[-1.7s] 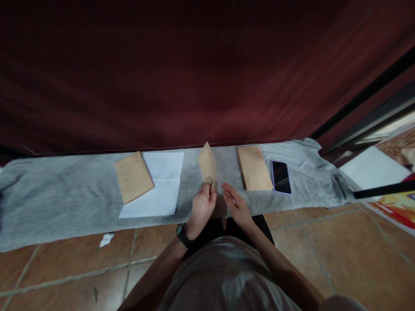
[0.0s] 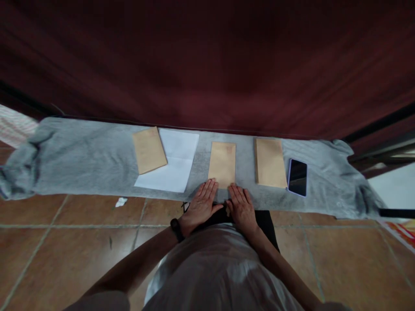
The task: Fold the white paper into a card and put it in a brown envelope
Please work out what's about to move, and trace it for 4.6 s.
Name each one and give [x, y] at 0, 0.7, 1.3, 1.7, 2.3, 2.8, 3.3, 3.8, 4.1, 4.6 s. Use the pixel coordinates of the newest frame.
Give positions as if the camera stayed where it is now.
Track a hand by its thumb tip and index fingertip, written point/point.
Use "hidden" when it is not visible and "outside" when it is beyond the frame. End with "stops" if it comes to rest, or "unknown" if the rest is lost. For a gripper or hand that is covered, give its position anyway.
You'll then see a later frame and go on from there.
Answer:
brown envelope: [222, 165] [222, 165] [222, 165] [222, 165] [222, 165] [223, 165] [226, 160] [241, 165] [228, 166] [228, 165]
left hand: [221, 206]/[217, 185] [217, 205]/[214, 185] [209, 191]/[210, 181] [210, 190]/[213, 180] [220, 202]/[216, 185] [212, 186]/[211, 176] [223, 180]/[219, 172] [241, 187]/[235, 179] [222, 185]/[220, 172] [221, 186]/[218, 171]
right hand: [228, 201]/[228, 187] [218, 204]/[217, 189] [225, 200]/[226, 187] [225, 199]/[226, 187] [222, 201]/[223, 188] [227, 197]/[227, 187] [230, 188]/[228, 181] unknown

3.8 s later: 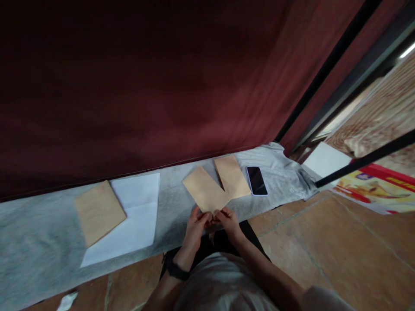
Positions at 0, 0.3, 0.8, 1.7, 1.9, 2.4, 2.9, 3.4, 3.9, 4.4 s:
brown envelope: [206, 190] [196, 195] [195, 194] [207, 186] [223, 174] [232, 176] stops
white paper sheet: [130, 216] [130, 216] [130, 216] [130, 216] [130, 216] [130, 216] [130, 216] [130, 216] [130, 215] [174, 207]
left hand: [211, 212]/[206, 205] [194, 217]/[191, 204] [194, 219]/[188, 204] [209, 207]/[199, 193] [218, 203]/[210, 188] [217, 220]/[220, 210] [217, 223]/[219, 211] [168, 220]/[154, 212] [148, 228]/[151, 226] [197, 217]/[197, 212]

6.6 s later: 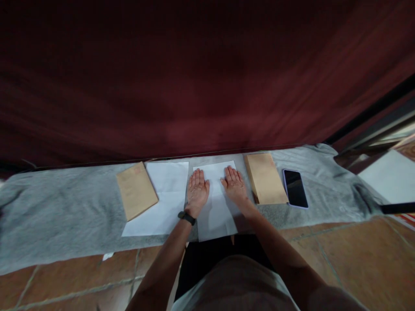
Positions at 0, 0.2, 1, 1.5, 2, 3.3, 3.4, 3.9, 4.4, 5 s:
left hand: [207, 182]/[202, 172] [204, 181]/[199, 172] [219, 182]/[214, 170] [214, 184]/[209, 172] [214, 184]/[209, 173] [212, 234]/[219, 217] [215, 232]/[219, 215] [227, 207]/[220, 191] [219, 210]/[211, 193] [219, 210]/[210, 193]
right hand: [222, 180]/[225, 169] [227, 179]/[231, 169] [221, 174]/[222, 164] [222, 172]/[225, 163] [220, 192]/[220, 181] [218, 197]/[217, 186] [217, 200]/[216, 188] [222, 201]/[218, 188] [229, 200]/[231, 186] [227, 213]/[227, 199]

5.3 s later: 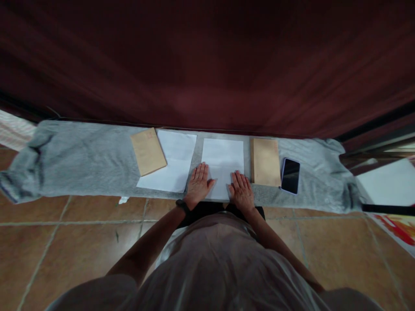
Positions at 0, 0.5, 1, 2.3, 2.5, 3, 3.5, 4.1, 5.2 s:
left hand: [214, 180]/[207, 166] [224, 199]/[226, 185] [223, 194]/[224, 181] [215, 200]/[214, 183] [213, 199]/[211, 182] [230, 185]/[229, 171] [224, 178]/[222, 164] [220, 170]/[219, 159] [205, 178]/[201, 172]
right hand: [230, 187]/[232, 174] [230, 186]/[232, 174] [228, 183]/[229, 171] [221, 196]/[220, 183] [228, 196]/[228, 183] [229, 196]/[229, 184] [229, 196]/[230, 183] [227, 175]/[230, 164] [233, 201]/[233, 187]

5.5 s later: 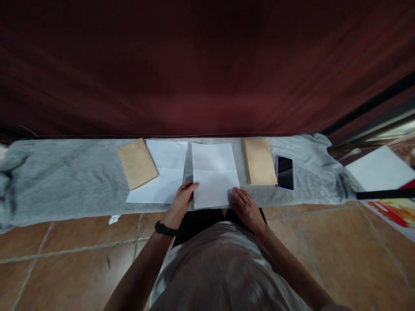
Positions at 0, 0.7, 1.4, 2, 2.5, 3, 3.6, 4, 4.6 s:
white paper sheet: [215, 174] [213, 178] [212, 190] [215, 185] [216, 176] [214, 172] [213, 170] [221, 156] [213, 176]
left hand: [200, 185]/[196, 184] [189, 188]/[190, 185] [189, 208]/[201, 197] [188, 207]/[207, 200] [197, 191]/[198, 190] [196, 178]/[195, 184] [195, 170]/[194, 176] [191, 171]/[190, 171] [195, 175]/[194, 178]
right hand: [235, 205]/[231, 191] [244, 200]/[236, 194] [238, 214]/[229, 210] [243, 211]/[230, 203] [238, 191]/[237, 189] [235, 178]/[238, 169] [234, 172]/[237, 164] [257, 148]/[263, 137] [234, 191]/[230, 179]

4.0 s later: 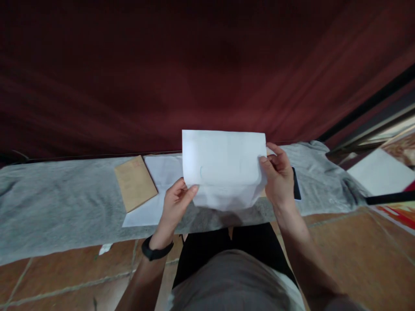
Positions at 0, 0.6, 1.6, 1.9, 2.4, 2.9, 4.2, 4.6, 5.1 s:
white paper sheet: [224, 168] [217, 190] [218, 188] [218, 188] [218, 188] [220, 190] [219, 182] [221, 198] [219, 185]
left hand: [194, 187]/[193, 186] [197, 190]/[197, 193] [237, 186]/[237, 176] [218, 173]/[214, 163] [213, 226]/[218, 209] [199, 222]/[208, 217] [201, 196]/[199, 200] [204, 218]/[216, 210] [203, 196]/[202, 196]
right hand: [262, 159]/[267, 147] [240, 205]/[235, 193] [238, 221]/[231, 209] [238, 221]/[231, 208] [241, 218]/[232, 211] [247, 218]/[237, 213] [239, 193]/[239, 193] [243, 219]/[234, 216] [240, 195]/[240, 195]

